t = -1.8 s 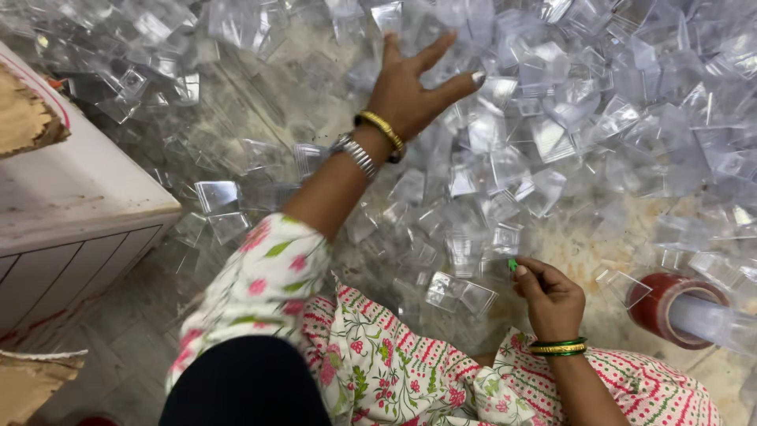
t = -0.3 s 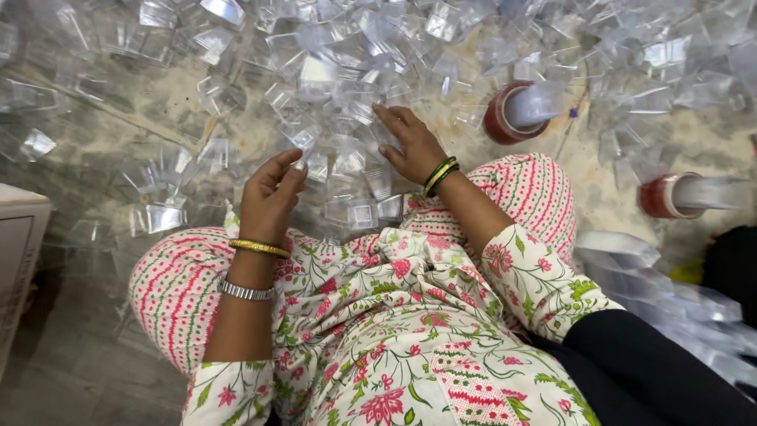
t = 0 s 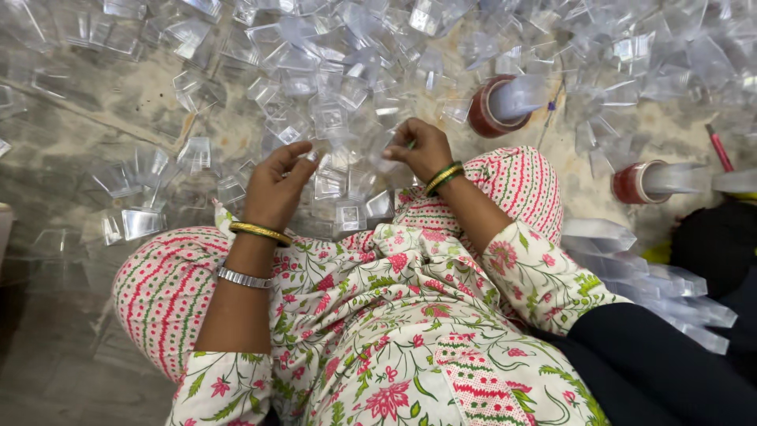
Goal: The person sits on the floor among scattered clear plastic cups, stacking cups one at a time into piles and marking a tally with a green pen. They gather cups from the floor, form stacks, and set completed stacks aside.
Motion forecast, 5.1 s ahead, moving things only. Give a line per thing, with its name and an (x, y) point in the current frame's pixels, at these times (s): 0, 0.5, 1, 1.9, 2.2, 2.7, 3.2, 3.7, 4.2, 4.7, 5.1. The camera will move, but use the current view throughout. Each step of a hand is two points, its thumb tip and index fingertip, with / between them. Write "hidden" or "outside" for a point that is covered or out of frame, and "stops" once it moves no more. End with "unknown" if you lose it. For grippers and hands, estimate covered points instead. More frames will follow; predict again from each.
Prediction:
stack of clear plastic cups: hidden (357, 162) (351, 171) (322, 163) (335, 166) (361, 161) (335, 162) (333, 161) (329, 155) (360, 180) (371, 183)
left hand: (310, 164)/(310, 149) (350, 172)/(357, 139) (345, 169)/(344, 138) (332, 135)/(321, 142) (350, 154)/(337, 159) (379, 182)/(356, 132) (342, 128)/(325, 141) (337, 125)/(324, 142) (330, 121)/(317, 137) (369, 178)/(354, 168) (383, 210)/(382, 156)
right hand: (385, 154)/(395, 138) (389, 179)/(383, 164) (418, 152)/(415, 148) (383, 188)/(381, 172) (388, 196)/(396, 184) (388, 163)/(389, 156) (416, 168)/(412, 152) (406, 204)/(405, 184) (376, 244)/(360, 224) (412, 177)/(409, 134) (399, 195)/(397, 146)

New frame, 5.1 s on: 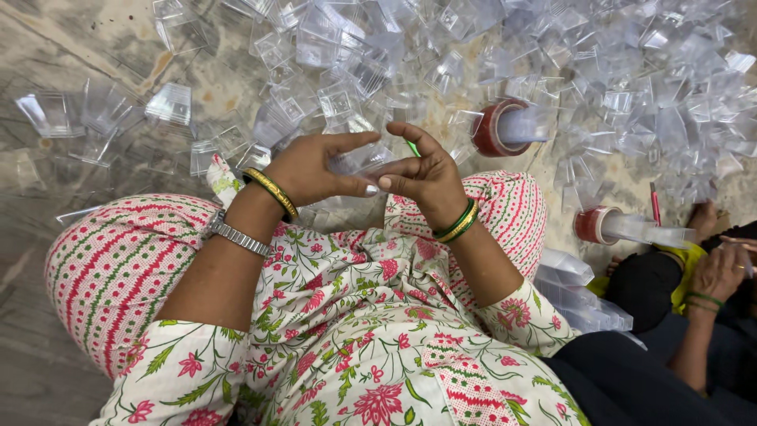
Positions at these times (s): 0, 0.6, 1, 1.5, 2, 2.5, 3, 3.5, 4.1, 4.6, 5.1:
stack of clear plastic cups: (358, 162) (320, 126) (320, 132) (325, 131) (324, 127) (343, 115) (301, 104) (304, 105) (318, 120) (356, 151) (300, 94)
left hand: (368, 194)/(375, 136) (317, 83)/(299, 86) (323, 84)/(301, 88) (327, 85)/(305, 88) (327, 87)/(302, 88) (359, 136)/(326, 97) (305, 66)/(277, 51) (311, 65)/(281, 50) (333, 90)/(309, 75) (369, 160)/(369, 115) (262, 51)/(283, 21)
right hand: (387, 180)/(392, 128) (394, 154)/(393, 136) (373, 163)/(371, 155) (419, 127)/(419, 127) (383, 140)/(399, 125) (386, 119)/(388, 87) (333, 171)/(341, 140) (386, 168)/(384, 156) (388, 132)/(387, 122) (397, 130)/(400, 119) (329, 152)/(321, 130)

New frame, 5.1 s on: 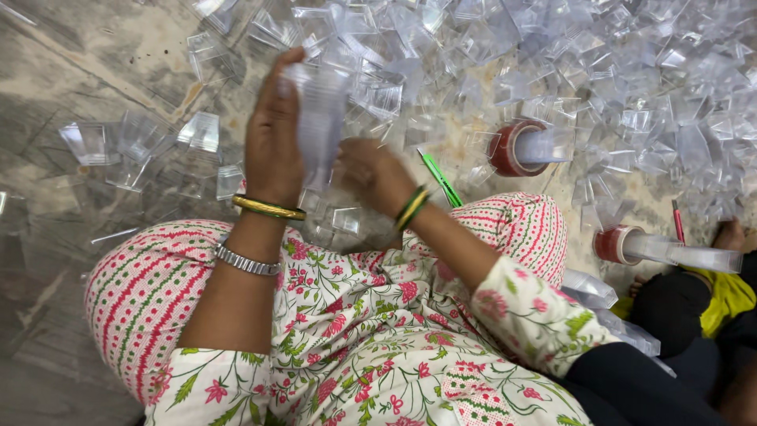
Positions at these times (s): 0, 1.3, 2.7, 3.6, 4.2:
stack of clear plastic cups: (319, 121) (304, 126) (376, 175) (361, 167) (353, 174)
left hand: (286, 82)/(305, 52) (293, 85)/(275, 52) (386, 165)/(386, 138) (357, 128)/(356, 140) (342, 140)/(346, 155)
right hand: (344, 172)/(338, 151) (403, 204)/(400, 185) (424, 137)/(412, 136) (430, 135)/(425, 128) (392, 141)/(393, 138)

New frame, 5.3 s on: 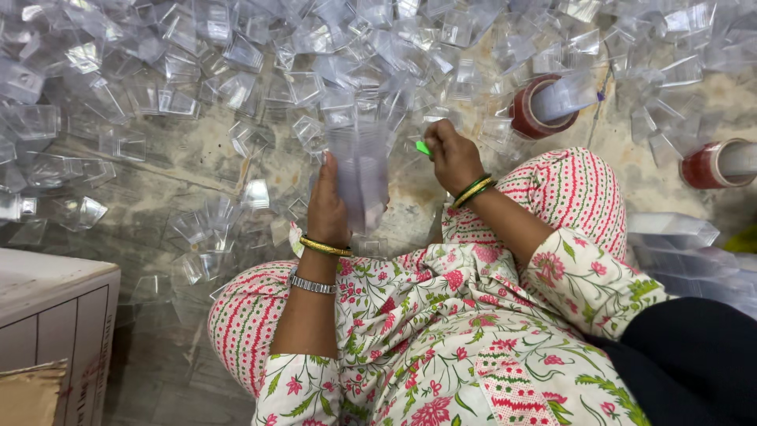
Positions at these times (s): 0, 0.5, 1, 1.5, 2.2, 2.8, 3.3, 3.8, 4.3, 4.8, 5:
green pen-like cutter: (423, 148) (403, 175) (400, 178) (408, 169) (374, 175) (358, 186) (399, 139) (398, 155) (399, 188) (402, 179) (423, 184)
stack of clear plastic cups: (361, 172) (352, 166) (356, 179) (358, 184) (348, 181) (348, 179) (352, 178) (369, 186) (348, 175) (357, 185) (358, 187)
left hand: (333, 189)/(330, 153) (306, 165)/(346, 150) (293, 164)/(336, 146) (293, 168)/(311, 149) (287, 173)/(299, 155) (288, 174)/(304, 157) (289, 175)/(303, 156) (316, 167)/(333, 151) (285, 169)/(331, 143) (289, 167)/(333, 145) (287, 162)/(336, 143)
right hand: (430, 140)/(432, 136) (370, 195)/(371, 153) (371, 208)/(374, 169) (377, 173)/(376, 171) (377, 182)/(365, 155) (365, 195)/(356, 172) (400, 142)/(398, 129) (378, 171)/(386, 167) (370, 206)/(377, 167) (377, 188)/(382, 190) (399, 163)/(398, 183)

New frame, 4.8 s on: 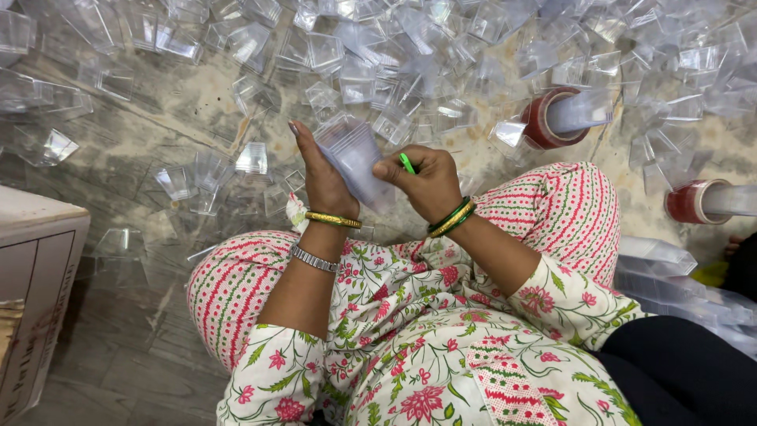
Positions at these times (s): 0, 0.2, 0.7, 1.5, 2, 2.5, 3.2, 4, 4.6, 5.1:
green pen-like cutter: (407, 163) (423, 173) (423, 177) (422, 188) stops
stack of clear plastic cups: (357, 162) (357, 165) (362, 153) (640, 160) hidden hidden hidden hidden hidden hidden
left hand: (289, 131)/(337, 117) (288, 126)/(340, 116) (300, 121)/(350, 113) (329, 123)/(357, 128) (335, 136)/(348, 135) (360, 135)/(364, 138) (383, 150)/(378, 148) (404, 167)/(390, 137) (408, 169)/(392, 153) (402, 156)/(380, 150)
right hand: (379, 169)/(383, 172) (401, 147)/(397, 168) (373, 203)/(390, 125) (629, 192)/(668, 125) (602, 250)/(605, 230) (615, 142)/(621, 141) (466, 142)/(460, 113) (417, 151)/(413, 137) (433, 152)/(421, 148) (444, 142)/(443, 136)

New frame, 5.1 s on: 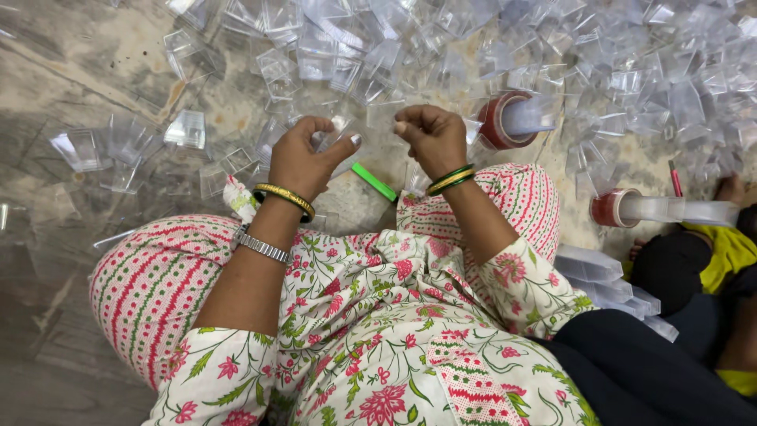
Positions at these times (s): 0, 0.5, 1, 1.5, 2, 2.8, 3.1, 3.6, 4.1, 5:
short stack of clear plastic cups: (331, 144) (318, 142) (312, 144) (333, 159) (328, 155) (324, 164) stops
left hand: (357, 141)/(333, 132) (337, 126)/(320, 118) (335, 130)/(317, 124) (358, 153)/(337, 145) (340, 123)/(331, 121) (337, 126)/(320, 134) (337, 128)/(319, 138) (340, 132)/(322, 138) (341, 135)/(321, 144) (357, 166)/(328, 150)
right hand: (400, 131)/(399, 126) (528, 97)/(530, 89) (528, 119)/(533, 105) (387, 139)/(384, 119) (421, 172)/(424, 167) (431, 121)/(445, 131) (427, 123)/(431, 124) (408, 121)/(410, 127) (423, 106)/(424, 86) (383, 139)/(381, 123)

